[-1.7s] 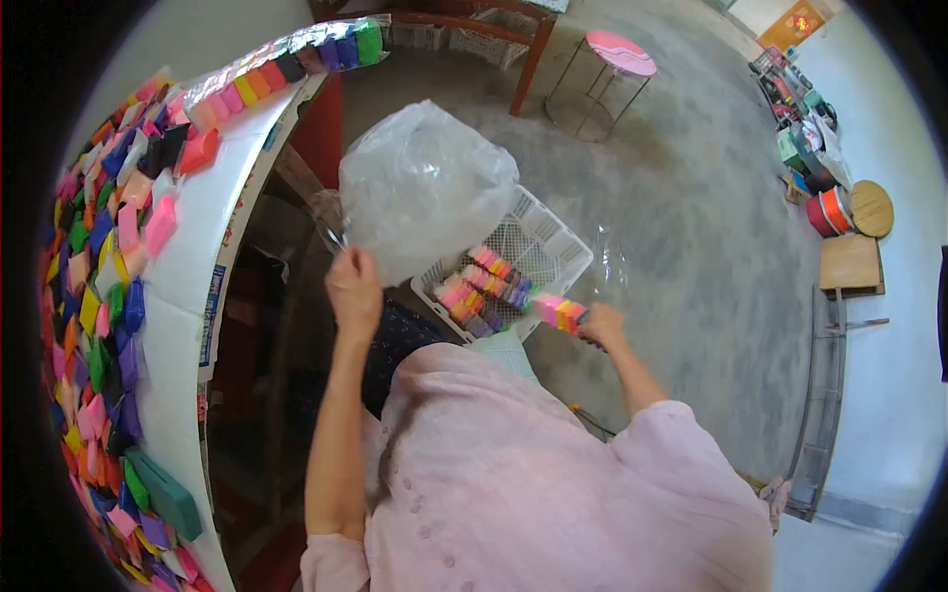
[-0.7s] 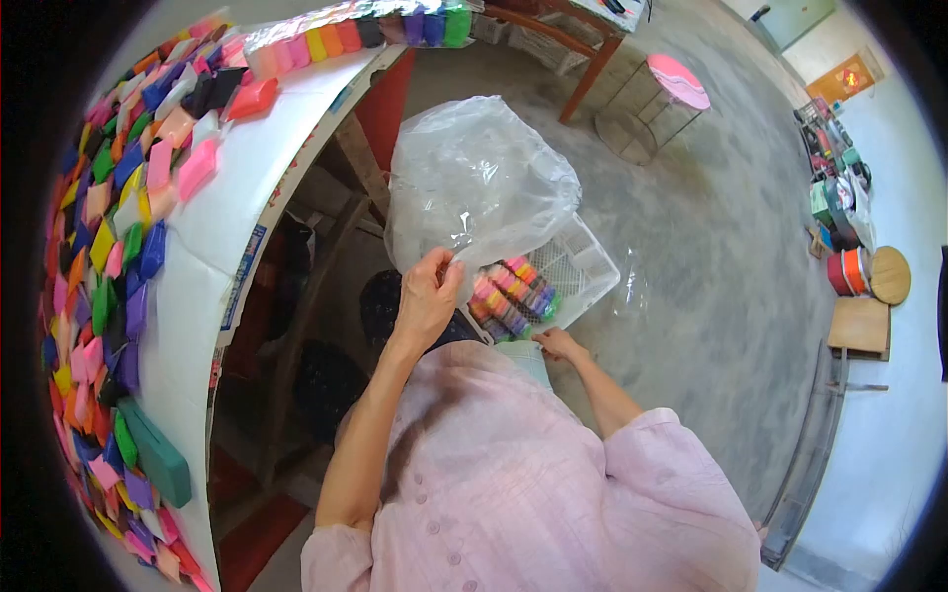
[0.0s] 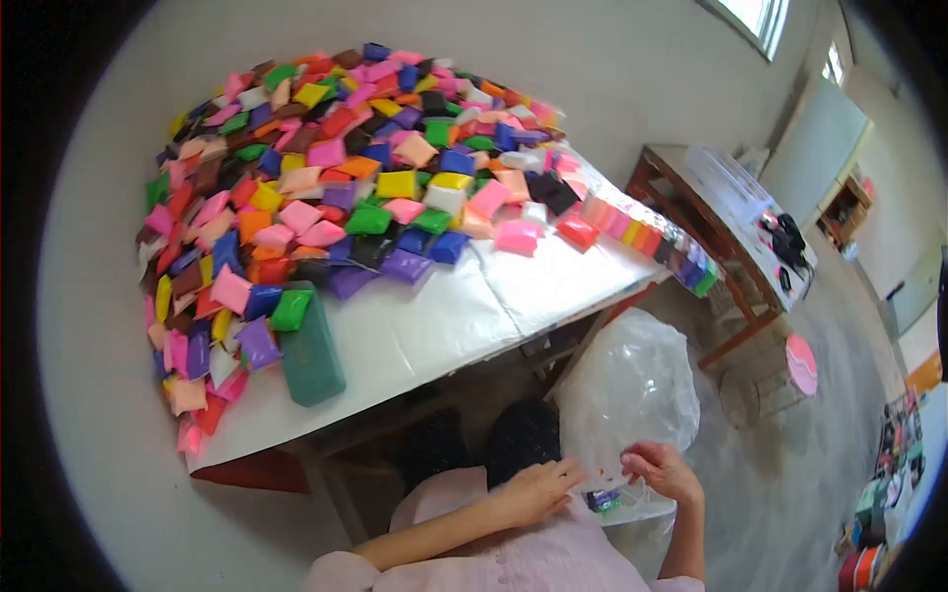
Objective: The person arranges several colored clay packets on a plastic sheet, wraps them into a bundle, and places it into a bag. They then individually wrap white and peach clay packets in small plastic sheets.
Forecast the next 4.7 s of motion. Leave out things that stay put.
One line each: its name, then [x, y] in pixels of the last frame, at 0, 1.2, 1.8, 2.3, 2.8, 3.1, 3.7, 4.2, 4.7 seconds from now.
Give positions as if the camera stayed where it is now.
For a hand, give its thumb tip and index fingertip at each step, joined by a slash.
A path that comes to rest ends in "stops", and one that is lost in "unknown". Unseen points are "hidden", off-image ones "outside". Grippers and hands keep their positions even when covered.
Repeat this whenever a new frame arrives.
large translucent plastic bag: [630, 397] [600, 384] stops
white clay packet: hidden hidden [336, 193] [378, 322] [421, 334] [468, 312] [432, 332] [426, 346] [437, 340]
left hand: [564, 504]/[583, 475] [285, 347]/[301, 347] [283, 342]/[292, 338] [343, 323]/[347, 315] [392, 328]/[394, 310] [391, 329]/[398, 312] [439, 365]/[422, 366] [433, 374]/[422, 376] [434, 376]/[429, 372]
right hand: [623, 458]/[621, 460] [317, 195]/[316, 192] [348, 189]/[350, 198] [391, 316]/[380, 310] [444, 332]/[440, 313] [480, 322]/[456, 307] [451, 330]/[455, 316] [455, 364]/[460, 349] [465, 360]/[470, 358]

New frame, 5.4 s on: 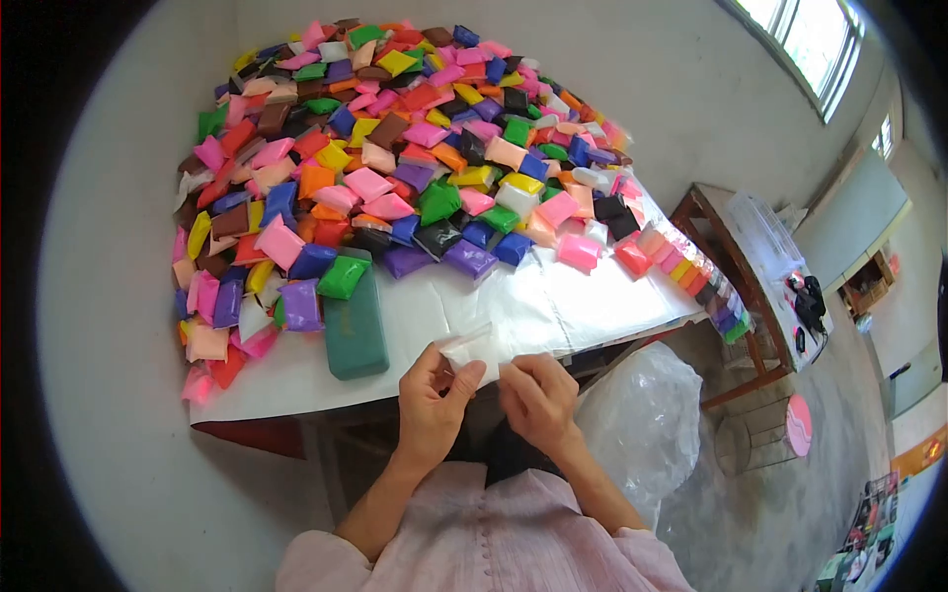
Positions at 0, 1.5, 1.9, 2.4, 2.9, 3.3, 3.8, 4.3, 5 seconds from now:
white clay packet: [474, 354] [462, 390] [461, 388] [464, 379] [462, 387] [463, 397] [462, 400] stops
left hand: [482, 365]/[471, 341] [468, 396]/[459, 398] [466, 400]/[469, 392] [461, 386]/[469, 368] [454, 379]/[464, 370] [454, 384]/[463, 376] [449, 388]/[459, 380] stops
right hand: [506, 380]/[502, 366] [487, 367]/[494, 350] [476, 375]/[478, 356] [478, 376]/[477, 369] [474, 385]/[481, 375] [473, 390]/[482, 384] stops

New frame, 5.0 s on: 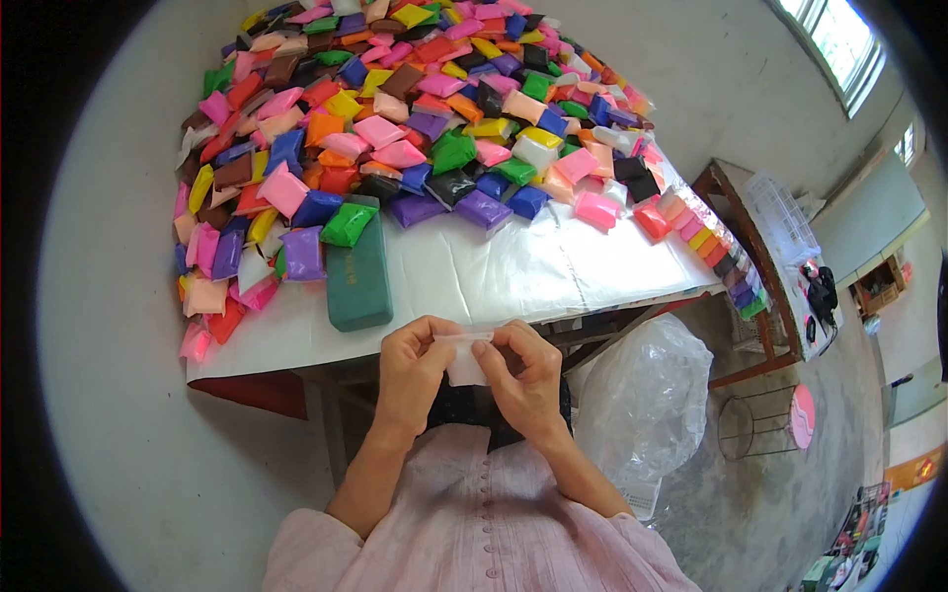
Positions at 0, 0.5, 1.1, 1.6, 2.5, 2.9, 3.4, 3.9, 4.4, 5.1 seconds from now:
white clay packet: [467, 360] [467, 361] [472, 357] [478, 339] [452, 319] [453, 318] [457, 316] [453, 260] [389, 244] [391, 245]
left hand: [451, 341]/[464, 337] [447, 344]/[462, 341] [453, 361]/[457, 332] [465, 361]/[473, 365] [460, 351]/[438, 349] [461, 354]/[442, 353] [448, 349]/[439, 354] [438, 305]/[430, 295] [341, 278]/[342, 269] [345, 294]/[339, 274]
right hand: [478, 344]/[485, 344] [478, 344]/[482, 345] [491, 333]/[488, 344] [500, 314]/[493, 326] [481, 342]/[488, 334] [478, 345]/[491, 337] [483, 347]/[491, 345] [442, 286]/[473, 270] [403, 265]/[401, 233] [427, 147]/[428, 130]

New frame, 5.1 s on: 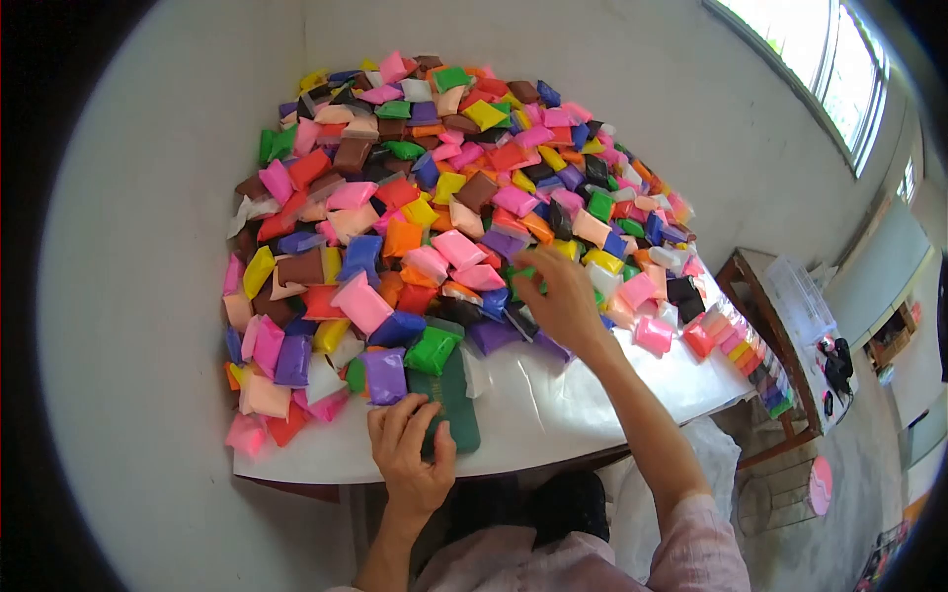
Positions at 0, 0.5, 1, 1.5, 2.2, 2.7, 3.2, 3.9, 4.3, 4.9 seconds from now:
peach clay packet: [465, 219] [465, 219] [457, 213] [532, 439] [565, 480] [569, 485] [566, 504] [567, 445] [572, 436] [569, 432]
left hand: [438, 427]/[434, 408] [432, 424]/[430, 410] [432, 425]/[430, 408] [515, 446]/[518, 397] [580, 475]/[574, 460] [570, 474]/[575, 464] [566, 480]/[573, 478] [551, 462]/[551, 448] [556, 460]/[549, 445] [555, 454]/[550, 449]
right hand: [517, 280]/[517, 261] [483, 194]/[490, 198] [459, 208]/[474, 210] [575, 443]/[577, 443] [592, 472]/[590, 472] [587, 475]/[589, 478] [586, 480]/[587, 482] [580, 421]/[587, 419] [581, 462]/[592, 460] [576, 457]/[589, 457]

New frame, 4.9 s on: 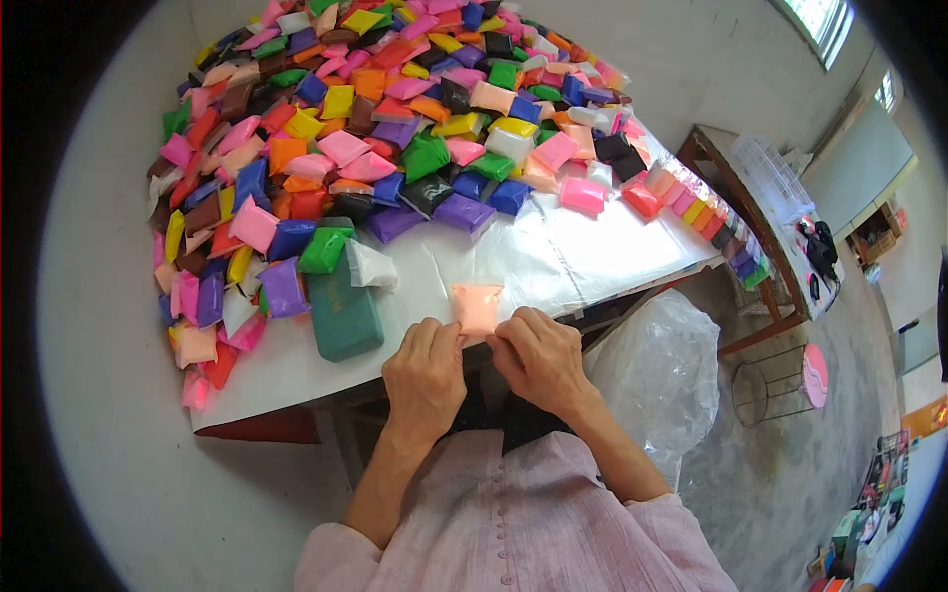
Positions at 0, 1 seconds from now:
left hand: [464, 337]/[457, 331] [447, 324]/[437, 301]
right hand: [493, 338]/[506, 336] [486, 330]/[476, 287]

